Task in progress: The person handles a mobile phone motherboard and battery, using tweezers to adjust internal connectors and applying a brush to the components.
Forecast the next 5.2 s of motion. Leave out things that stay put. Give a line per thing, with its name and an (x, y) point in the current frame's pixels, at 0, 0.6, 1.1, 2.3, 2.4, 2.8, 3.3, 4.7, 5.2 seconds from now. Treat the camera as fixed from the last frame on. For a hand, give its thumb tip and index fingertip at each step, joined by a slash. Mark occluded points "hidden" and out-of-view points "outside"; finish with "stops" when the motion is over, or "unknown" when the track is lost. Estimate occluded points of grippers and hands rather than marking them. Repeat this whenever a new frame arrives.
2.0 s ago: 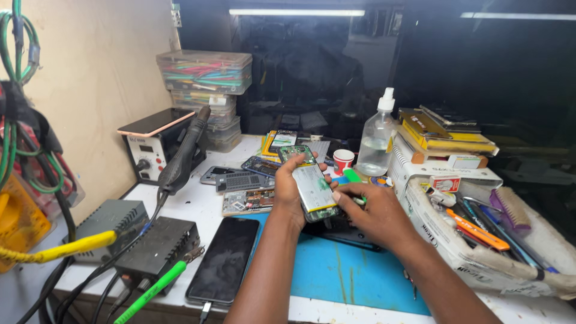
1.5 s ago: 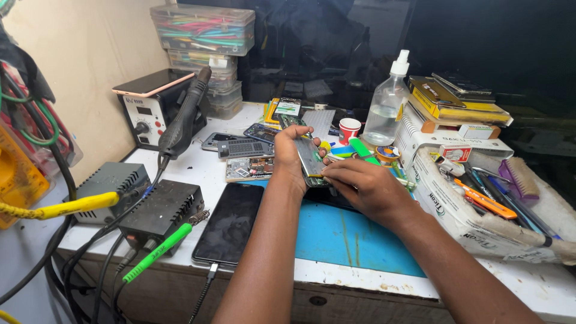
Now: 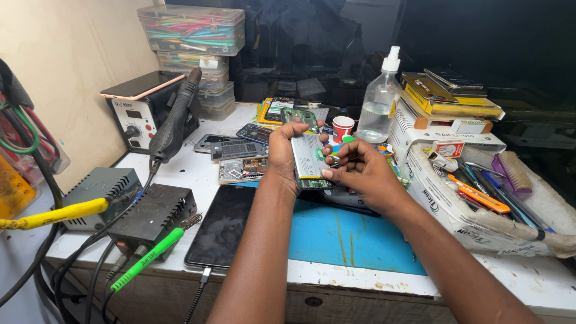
opened phone with silver battery: (307, 153) (299, 151) (295, 145) (297, 146) (298, 146) (303, 151) (305, 153) (296, 150) (296, 149)
left hand: (304, 126)/(321, 122) (293, 123)/(303, 119) (296, 124)/(291, 110) (298, 127)/(292, 114) (297, 125)/(292, 113) (301, 128)/(310, 117) (298, 130)/(306, 121) (288, 128)/(294, 118) (285, 127)/(290, 117)
right hand: (327, 173)/(337, 156) (328, 177)/(336, 165) (322, 180)/(322, 173) (322, 182)/(325, 175) (324, 181)/(329, 173) (328, 173)/(331, 169) (388, 174)/(377, 169) (395, 163)/(395, 163) (377, 166)/(386, 163)

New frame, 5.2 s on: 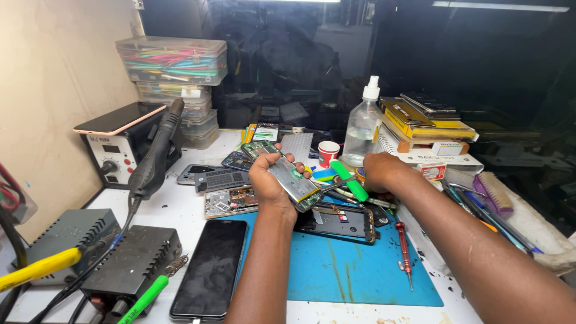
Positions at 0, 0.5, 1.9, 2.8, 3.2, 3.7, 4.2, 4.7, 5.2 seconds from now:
opened phone with silver battery: (286, 176) (287, 178) (302, 181) (306, 182) (307, 182) (306, 182) (301, 176) (326, 168) (371, 212)
metal tweezers: hidden hidden (391, 191) (385, 191) (384, 191) (390, 190) (389, 197) (414, 184) (429, 132)
small green circuit board: (310, 202) (310, 202) (318, 210) (321, 214) (321, 211) (320, 208) (328, 200) (342, 181) (357, 159)
left hand: (275, 155)/(279, 144) (276, 156)/(281, 147) (278, 149)/(308, 144) (284, 150)/(316, 145) (286, 153)/(319, 148) (284, 153)/(315, 148) (283, 155)/(298, 140) (311, 147)/(318, 133) (376, 191)/(370, 186)
right hand: (369, 189)/(378, 186) (363, 186)/(382, 181) (365, 197)/(379, 185) (364, 198)/(376, 186) (367, 196)/(374, 186) (368, 194)/(380, 184) (387, 184)/(377, 192) (377, 190)/(399, 196) (386, 153)/(409, 154)

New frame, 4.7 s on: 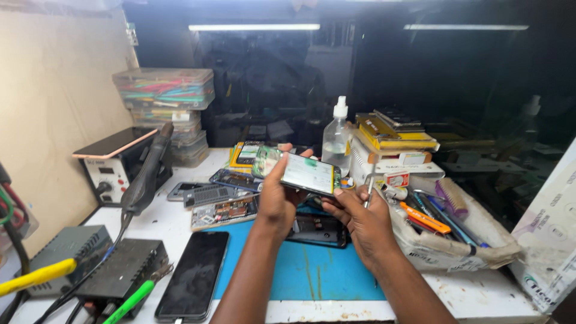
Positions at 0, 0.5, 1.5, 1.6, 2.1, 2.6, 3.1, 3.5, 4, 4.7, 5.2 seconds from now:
opened phone with silver battery: (297, 173) (336, 208) (319, 203) (318, 204) (319, 206) (318, 207) (318, 208) (316, 209) (316, 209) (318, 213) (320, 216)
metal tweezers: (371, 183) (380, 139) (381, 159) (381, 159) (377, 160) (383, 165) (346, 194) (339, 197) (364, 169) stops
small green circuit board: (313, 184) (324, 164) (316, 161) (316, 162) (317, 163) (317, 164) (311, 164) (307, 167) (313, 167) (314, 171) (317, 173)
left hand: (283, 155)/(291, 144) (338, 190)/(337, 187) (330, 172)/(329, 179) (330, 172)/(329, 180) (331, 175)/(328, 180) (330, 175)/(328, 180) (312, 179)/(320, 182) (307, 178)/(315, 185) (308, 174)/(325, 178) (316, 177)/(324, 184) (320, 183)/(326, 189)
right hand: (341, 190)/(359, 194) (347, 158)/(366, 158) (356, 161)/(364, 154) (356, 161)/(364, 154) (349, 166)/(359, 158) (344, 168)/(353, 163) (327, 185)/(329, 181) (325, 188)/(327, 180) (341, 171)/(353, 164) (341, 173)/(353, 166) (339, 175)/(349, 168)

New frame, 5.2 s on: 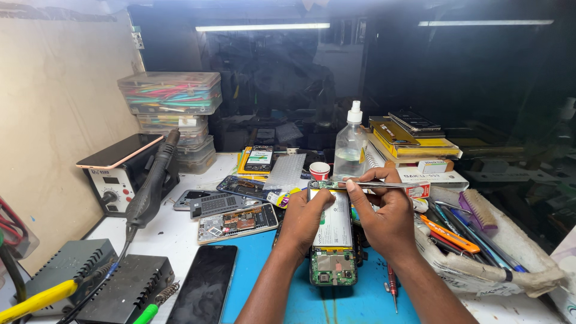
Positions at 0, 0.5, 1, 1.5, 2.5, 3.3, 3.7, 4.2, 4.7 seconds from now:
opened phone with silver battery: (331, 231) (325, 228) (324, 228) (326, 232) (307, 212) (322, 241) (322, 247) (329, 256) (329, 256)
metal tweezers: (378, 185) (356, 212) (359, 207) (370, 188) (397, 178) (392, 184) (393, 184) (379, 185) (368, 193)
small green circuit board: (328, 184) (324, 182) (322, 182) (350, 184) (359, 170) (359, 176) (357, 185) (342, 190) (326, 205)
left hand: (330, 195)/(337, 201) (309, 179)/(331, 186) (310, 181)/(330, 188) (315, 181)/(334, 192) (288, 182)/(281, 176) (292, 212)/(271, 205) (299, 229)/(271, 224) (304, 204)/(285, 207) (323, 210)/(327, 212)
right hand: (352, 188)/(363, 180) (339, 206)/(330, 189) (341, 203)/(335, 185) (350, 187)/(348, 180) (370, 175)/(365, 178) (366, 180)/(362, 183) (365, 183)/(359, 189) (351, 189)/(347, 199) (344, 195)/(345, 198)

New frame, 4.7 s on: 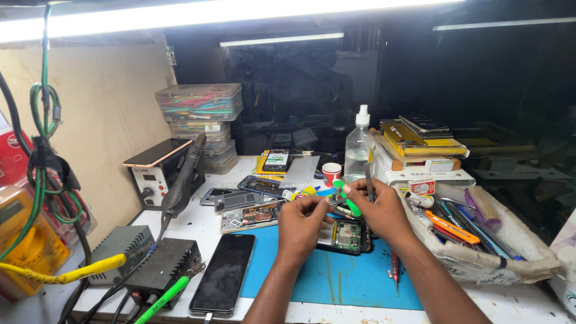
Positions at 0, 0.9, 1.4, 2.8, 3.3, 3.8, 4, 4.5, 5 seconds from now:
metal tweezers: (370, 186) (360, 196) (361, 191) (361, 196) (364, 195) (363, 196) stops
left hand: (328, 200)/(332, 202) (333, 208)/(332, 200) (331, 205)/(332, 204) (317, 201)/(326, 212) (318, 191)/(326, 205) (320, 196)/(331, 210) (321, 197)/(331, 211) (323, 198)/(333, 210) (328, 201)/(336, 210)
right hand: (347, 188)/(349, 191) (338, 201)/(338, 201) (342, 201)/(343, 203) (339, 201)/(337, 198) (340, 199)/(336, 194) (341, 200)/(337, 194) (342, 199)/(336, 193) (341, 202)/(336, 193) (342, 205)/(338, 194)

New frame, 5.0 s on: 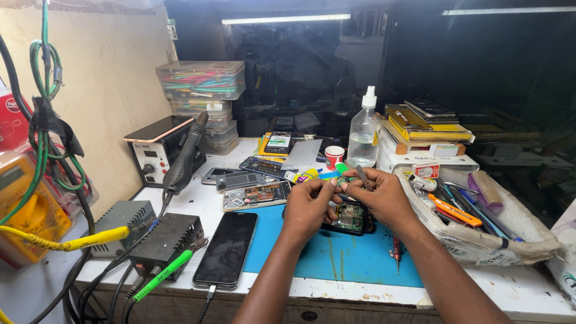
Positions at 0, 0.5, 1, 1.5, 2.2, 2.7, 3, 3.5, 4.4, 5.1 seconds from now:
metal tweezers: (364, 179) (365, 179) (365, 178) (369, 178) (367, 179) (356, 182) (354, 182) (354, 183) (354, 182) (370, 166)
small green circuit board: (339, 183) (340, 182) (342, 184) (342, 184) (333, 183) (332, 186) (337, 187) (339, 187) (338, 189) (354, 179)
left hand: (334, 182)/(341, 192) (337, 183)/(342, 191) (338, 184)/(343, 192) (338, 185)/(342, 193) (323, 176)/(329, 196) (325, 176)/(329, 184) (334, 183)/(334, 190) (337, 184)/(338, 185) (333, 180)/(337, 182) (326, 183)/(332, 176)
right hand: (347, 187)/(343, 176) (350, 187)/(347, 175) (351, 188)/(347, 175) (349, 188)/(346, 174) (345, 187)/(343, 180) (340, 190)/(336, 194) (340, 192)/(337, 197) (340, 194)/(339, 200) (343, 189)/(339, 198) (362, 171)/(357, 178)

